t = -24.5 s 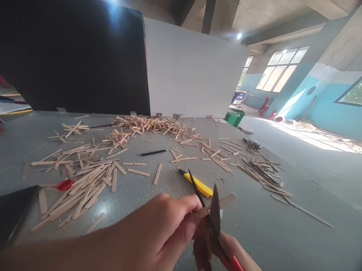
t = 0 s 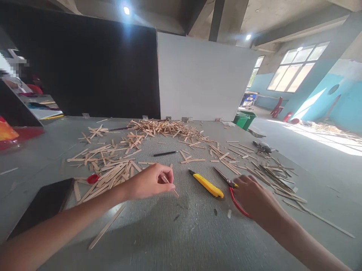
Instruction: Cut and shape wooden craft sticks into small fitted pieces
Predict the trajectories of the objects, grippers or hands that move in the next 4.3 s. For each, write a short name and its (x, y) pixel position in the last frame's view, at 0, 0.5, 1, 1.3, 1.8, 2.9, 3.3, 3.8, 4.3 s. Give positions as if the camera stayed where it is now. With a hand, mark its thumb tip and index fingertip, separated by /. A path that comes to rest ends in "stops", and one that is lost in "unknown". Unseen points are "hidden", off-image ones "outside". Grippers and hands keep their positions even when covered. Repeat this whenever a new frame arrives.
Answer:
yellow and black utility knife: (208, 184) (195, 176) (196, 173) (194, 183) (190, 187) stops
wooden craft stick: (170, 186) (172, 188) (171, 174) (176, 176) stops
left hand: (178, 188)/(169, 187) (182, 179)/(178, 184) (179, 177)/(177, 176) (179, 182)/(178, 179) (180, 183)/(177, 193) (179, 181)/(176, 193) (178, 181)/(176, 193) (178, 181)/(175, 193) (174, 182)/(173, 192)

